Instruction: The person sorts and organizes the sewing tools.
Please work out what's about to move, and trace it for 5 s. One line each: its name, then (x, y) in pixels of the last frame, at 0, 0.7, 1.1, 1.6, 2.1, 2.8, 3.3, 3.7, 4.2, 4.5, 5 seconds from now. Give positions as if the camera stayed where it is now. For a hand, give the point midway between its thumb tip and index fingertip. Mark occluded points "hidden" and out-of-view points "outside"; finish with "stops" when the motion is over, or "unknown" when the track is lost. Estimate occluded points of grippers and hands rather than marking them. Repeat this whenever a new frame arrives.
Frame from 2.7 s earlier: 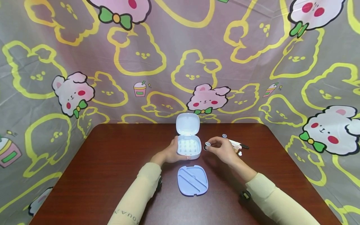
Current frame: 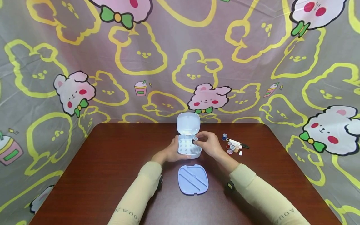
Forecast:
black thread spool: (195, 140) (191, 139) (189, 139) (187, 138) (185, 137) (183, 138) stops
right hand: (194, 140) (191, 139) (189, 139) (186, 138) (185, 137) (182, 138) stops

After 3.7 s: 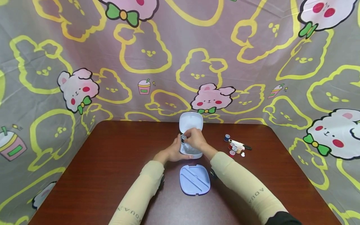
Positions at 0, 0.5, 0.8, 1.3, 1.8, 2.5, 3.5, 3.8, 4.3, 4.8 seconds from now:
right hand: (184, 139) (184, 139) (185, 139) (184, 140) (185, 140) (185, 140) (193, 141) (196, 142) (199, 143) (201, 146)

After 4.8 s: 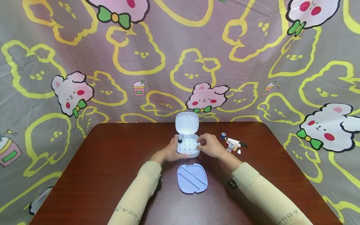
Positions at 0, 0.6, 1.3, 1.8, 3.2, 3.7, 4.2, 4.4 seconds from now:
right hand: (197, 145) (202, 148) (212, 150) (221, 152) (227, 154) (225, 153) (222, 153) (221, 152)

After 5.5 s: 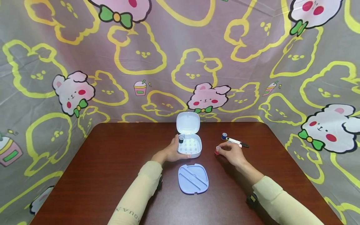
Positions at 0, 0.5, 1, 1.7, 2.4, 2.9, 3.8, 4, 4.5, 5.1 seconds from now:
pink thread spool: (218, 150) (213, 147) (210, 145) (207, 144) (203, 142) (201, 141) (196, 139) (195, 138) (192, 138) (189, 137)
right hand: (217, 149) (212, 145) (210, 144) (206, 143) (202, 141) (200, 140) (195, 137) (194, 136) (191, 136) (189, 136)

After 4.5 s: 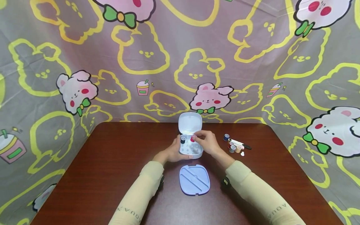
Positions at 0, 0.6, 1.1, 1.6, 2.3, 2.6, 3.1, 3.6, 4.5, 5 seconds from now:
right hand: (193, 137) (191, 137) (190, 137) (189, 138) (188, 138) (187, 139) (186, 140) (186, 140) (189, 141) (192, 143)

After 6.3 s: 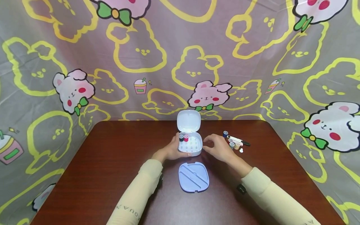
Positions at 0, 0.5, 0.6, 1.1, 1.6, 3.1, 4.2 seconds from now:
right hand: (204, 145) (211, 145) (212, 145) (220, 145) (225, 146) (239, 146) (235, 149)

